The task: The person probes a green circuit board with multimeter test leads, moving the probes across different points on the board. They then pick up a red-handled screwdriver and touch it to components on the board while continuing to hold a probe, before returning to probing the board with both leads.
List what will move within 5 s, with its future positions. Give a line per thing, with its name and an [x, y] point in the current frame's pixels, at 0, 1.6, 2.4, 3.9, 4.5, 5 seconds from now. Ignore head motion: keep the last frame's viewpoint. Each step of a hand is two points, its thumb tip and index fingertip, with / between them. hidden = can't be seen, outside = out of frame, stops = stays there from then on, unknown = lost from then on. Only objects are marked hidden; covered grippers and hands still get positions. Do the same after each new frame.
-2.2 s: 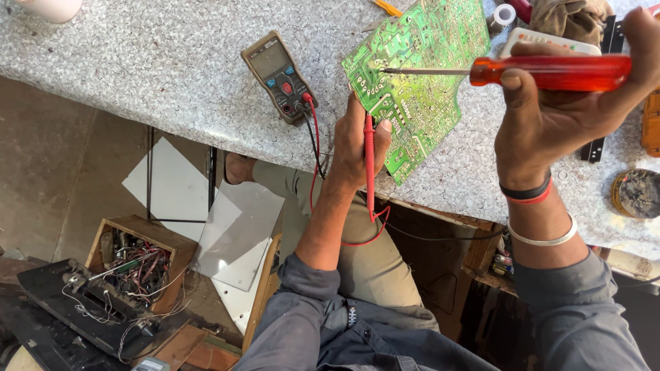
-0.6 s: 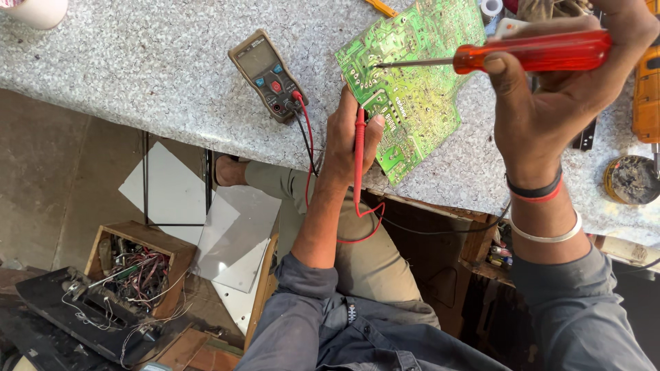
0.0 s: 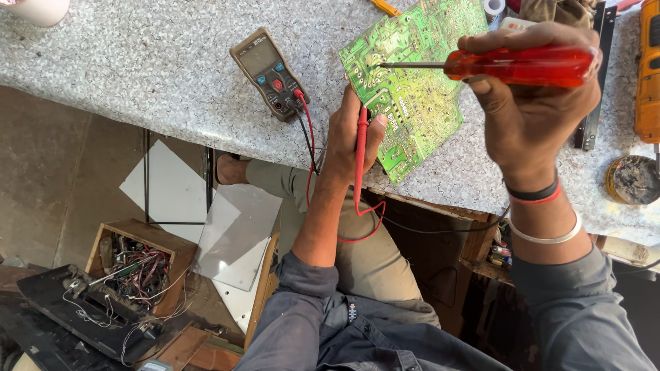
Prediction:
green circuit board: [416, 85] [427, 99] [442, 101] [434, 105] stops
red-handled screwdriver: [500, 66] [522, 64] hidden [563, 88] stops
red multimeter probe: [360, 151] [337, 133] [323, 152] [339, 139] [345, 145] [347, 144]
black multimeter probe: hidden hidden hidden [505, 52] [507, 65] [480, 88]
left hand: [382, 113]/[368, 72] [363, 101]/[356, 66] [331, 104]/[348, 103] [364, 94]/[363, 98] [375, 107]/[380, 106] [375, 107]/[381, 96]
right hand: [466, 84]/[519, 36] [578, 1]/[535, 35] [532, 48]/[537, 27] [512, 27]/[512, 22] [474, 55]/[472, 45] [449, 87]/[440, 82]

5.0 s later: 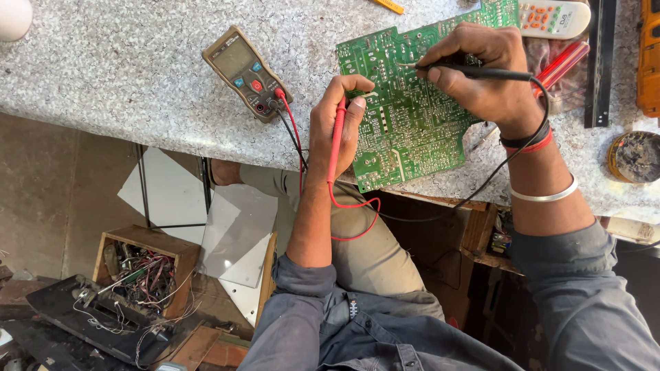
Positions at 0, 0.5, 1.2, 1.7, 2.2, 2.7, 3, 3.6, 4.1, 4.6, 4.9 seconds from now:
red multimeter probe: [336, 139] [336, 138] [343, 139] [343, 138] [344, 138] [343, 138] [343, 138] [341, 134] [332, 132] [325, 120] [325, 119]
black multimeter probe: [471, 71] [472, 73] [471, 71] [454, 74] [450, 78] [463, 75] [461, 76] [488, 55] [490, 41] [479, 44] [475, 47]
left hand: [362, 98]/[368, 86] [363, 94]/[362, 60] [359, 107]/[368, 66] [358, 107]/[368, 66] [359, 108]/[367, 64] [359, 106]/[367, 65] [358, 107]/[367, 64] [363, 95]/[356, 56] [346, 100]/[330, 83] [369, 99]/[351, 96] [364, 93]/[352, 80]
right hand: [438, 72]/[429, 67] [440, 74]/[429, 71] [436, 75]/[427, 66] [419, 83]/[415, 67] [415, 90]/[409, 74] [426, 82]/[421, 71] [426, 84]/[420, 74] [450, 52]/[442, 46] [449, 34]/[460, 30] [441, 42]/[452, 39] [436, 47]/[449, 41]

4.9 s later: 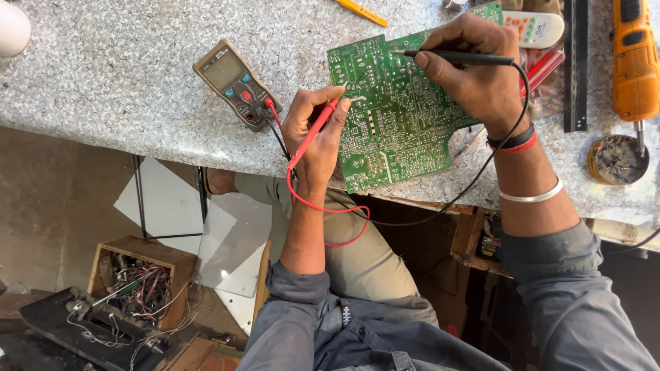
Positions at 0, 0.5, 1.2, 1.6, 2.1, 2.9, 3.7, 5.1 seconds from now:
red multimeter probe: [315, 128] [318, 116] [326, 112] [326, 110] [326, 111] [321, 110] [324, 112] [333, 118]
black multimeter probe: [457, 57] [454, 57] [452, 59] [443, 81] [430, 77] [432, 89] [479, 50] [459, 79]
left hand: [352, 102]/[340, 89] [338, 98]/[324, 84] [354, 98]/[348, 83] [354, 96]/[347, 84] [354, 98]/[349, 87] [347, 96]/[342, 83] [354, 100]/[350, 90] [365, 107]/[362, 98]
right hand: [420, 57]/[432, 51] [416, 56]/[429, 50] [412, 62]/[425, 50] [408, 94]/[416, 80] [405, 84]/[403, 66] [408, 100]/[405, 87] [453, 41]/[451, 42] [438, 80]/[430, 80]

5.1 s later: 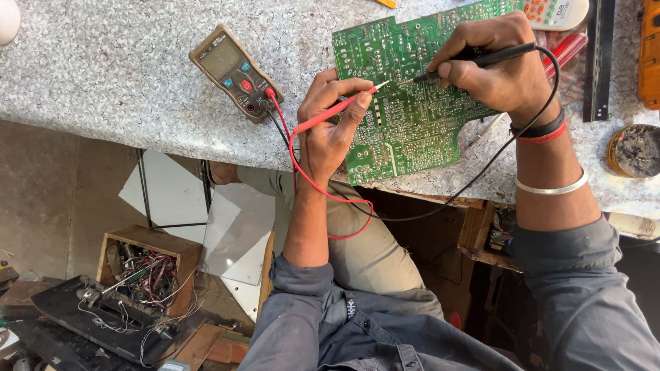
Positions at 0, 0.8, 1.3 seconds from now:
left hand: [371, 95]/[368, 86] [365, 98]/[364, 97] [364, 97]/[362, 99]

